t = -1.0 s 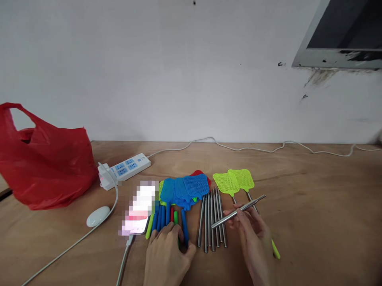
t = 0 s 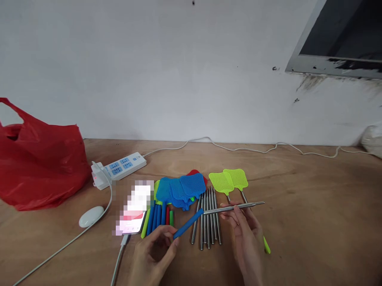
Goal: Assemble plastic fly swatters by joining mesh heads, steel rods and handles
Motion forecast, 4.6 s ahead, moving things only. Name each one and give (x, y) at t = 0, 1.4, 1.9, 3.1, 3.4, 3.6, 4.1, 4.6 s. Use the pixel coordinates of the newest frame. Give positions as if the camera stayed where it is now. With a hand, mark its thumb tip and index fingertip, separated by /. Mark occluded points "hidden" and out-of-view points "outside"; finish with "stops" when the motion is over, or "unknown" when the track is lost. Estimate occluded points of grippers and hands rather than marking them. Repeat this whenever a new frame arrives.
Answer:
steel rod: (233, 207) (232, 213) (232, 214) (236, 210) (231, 206) (223, 206) (219, 207) (222, 206)
blue plastic handle: (189, 224) (187, 231) (188, 231) (208, 226) (217, 249) (228, 257) (232, 259) (235, 261)
left hand: (178, 237)/(178, 236) (174, 235)/(174, 232) (176, 237)/(176, 236) (172, 232)/(182, 229) (182, 214)/(188, 211) (189, 203)/(194, 193) (191, 207)/(193, 187) (192, 202)/(188, 174)
right hand: (236, 206)/(233, 203) (237, 212)/(232, 208) (231, 213)/(227, 211) (228, 211)/(224, 212) (225, 211)/(218, 211) (221, 211)/(214, 211) (218, 210)/(211, 209) (220, 213)/(214, 213)

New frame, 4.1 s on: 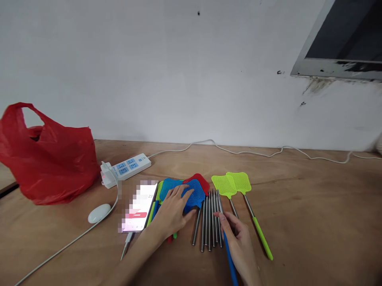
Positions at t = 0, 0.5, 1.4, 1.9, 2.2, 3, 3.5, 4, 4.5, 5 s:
steel rod: (221, 210) (224, 209) (206, 216) (206, 214) (206, 214) (203, 216) (200, 218) (202, 218) (204, 222) (217, 220)
blue plastic handle: (230, 261) (233, 262) (227, 262) (225, 260) (225, 260) (223, 261) (223, 263) (219, 262) (215, 261) (211, 260)
blue mesh swatter head: (193, 194) (193, 193) (189, 189) (189, 189) (189, 189) (186, 184) (181, 188) (182, 189) (185, 192) (221, 176)
left hand: (193, 208)/(195, 189) (194, 204)/(191, 176) (192, 197)/(186, 180) (191, 199)/(185, 182) (192, 199)/(185, 182) (185, 192)/(179, 174) (178, 184)/(176, 172) (181, 187)/(179, 174) (183, 190)/(181, 177) (172, 187)/(174, 182)
right hand: (220, 213)/(213, 212) (222, 216)/(216, 216) (211, 222)/(200, 228) (211, 221)/(201, 225) (211, 222)/(200, 225) (208, 224)/(200, 227) (206, 226)/(196, 231) (203, 225)/(201, 241) (204, 226)/(206, 247) (216, 209)/(215, 214)

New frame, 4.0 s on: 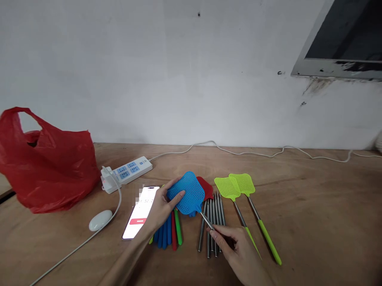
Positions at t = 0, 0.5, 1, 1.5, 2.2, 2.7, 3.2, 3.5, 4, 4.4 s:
steel rod: (208, 223) (210, 227) (224, 225) (222, 220) (217, 229) (214, 233) (222, 226) (246, 211) stops
blue plastic handle: (229, 271) (226, 272) (222, 272) (193, 241) (187, 251) (185, 251) (199, 251) (254, 261) (267, 258) (265, 245)
blue mesh swatter head: (187, 193) (189, 196) (226, 179) (258, 198) (269, 203) (255, 214) (252, 197) (241, 174) (234, 184) (235, 184)
left hand: (185, 191)/(182, 177) (187, 194)/(185, 180) (176, 191)/(178, 186) (194, 242)/(196, 237) (194, 244)/(193, 255) (192, 246)/(193, 251) (205, 244)/(209, 249) (186, 238)/(191, 234) (179, 228)/(177, 237) (180, 231)/(175, 240)
right hand: (210, 230)/(208, 247) (211, 231)/(213, 254) (223, 213)/(221, 218) (235, 209)/(230, 208) (237, 215)/(236, 219) (244, 212)/(231, 217) (220, 222)/(214, 223) (237, 208)/(239, 216) (242, 213)/(244, 213) (215, 220)/(213, 220)

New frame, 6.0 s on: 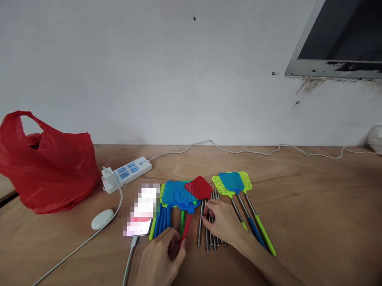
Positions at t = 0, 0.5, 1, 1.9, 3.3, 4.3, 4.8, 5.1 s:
red plastic handle: (186, 229) (179, 230) (189, 230) (187, 237) (208, 224) (198, 226) (201, 236) (197, 239)
steel rod: hidden hidden (230, 204) (222, 214) (223, 218) (227, 216) (226, 219) (216, 223)
left hand: (180, 239)/(177, 252) (179, 241)/(176, 251) (184, 243)/(183, 245) (185, 245)/(192, 235) (195, 244)/(198, 237) (191, 245)/(195, 237) (195, 246)/(199, 238) (195, 248)/(199, 243)
right hand: (204, 214)/(207, 217) (204, 221)/(208, 224) (227, 207)/(226, 205) (224, 208)/(221, 209) (234, 206)/(230, 212) (245, 202)/(242, 208) (236, 208)/(233, 215) (221, 213)/(216, 222)

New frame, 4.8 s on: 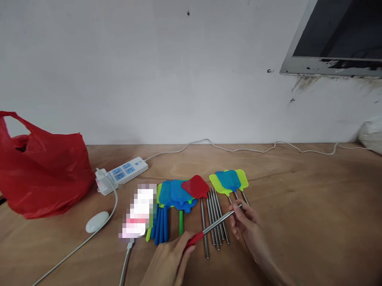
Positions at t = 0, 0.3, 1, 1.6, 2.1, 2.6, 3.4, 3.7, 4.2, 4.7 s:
red plastic handle: (193, 240) (190, 243) (175, 237) (186, 238) (185, 237) (193, 244) (190, 245) (190, 243) (188, 239) (241, 241)
steel rod: (222, 218) (212, 223) (189, 214) (203, 216) (202, 218) (205, 228) (206, 231) (204, 231) (211, 226) (242, 202)
red mesh swatter head: (196, 187) (196, 187) (194, 185) (232, 187) (230, 188) (230, 193) (241, 205) (238, 205) (248, 208) (245, 168)
left hand: (191, 247)/(196, 238) (192, 248)/(196, 242) (180, 237)/(183, 241) (191, 239)/(193, 240) (190, 240)/(192, 242) (195, 243)/(198, 245) (193, 239)/(192, 248) (195, 237)/(194, 247) (187, 243)/(191, 246) (185, 231)/(191, 232)
right hand: (232, 207)/(229, 213) (217, 213)/(213, 221) (206, 196)/(200, 194) (219, 196)/(219, 195) (219, 201)/(219, 200) (212, 215)/(210, 213) (219, 216)/(220, 217) (217, 217)/(217, 219) (236, 207)/(223, 210) (234, 195)/(232, 192)

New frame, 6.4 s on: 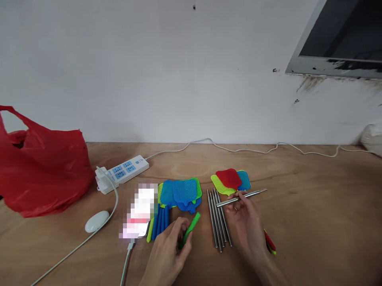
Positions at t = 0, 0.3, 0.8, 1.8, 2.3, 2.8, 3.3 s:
green plastic handle: (190, 228) (195, 220) (201, 227) (195, 242) (197, 241) (192, 236) (175, 238)
steel rod: (241, 198) (233, 202) (228, 213) (213, 227) (214, 224) (206, 214) (189, 211)
left hand: (189, 234)/(191, 234) (190, 229)/(195, 224) (193, 233)/(198, 231) (195, 243)/(200, 240) (201, 239)/(204, 233) (188, 234)/(192, 230) (181, 234)/(180, 233)
right hand: (238, 194)/(236, 197) (231, 200)/(229, 202) (233, 206)/(225, 205) (224, 212)/(222, 215) (221, 215)/(213, 217) (220, 199)/(211, 197) (202, 197)/(193, 191)

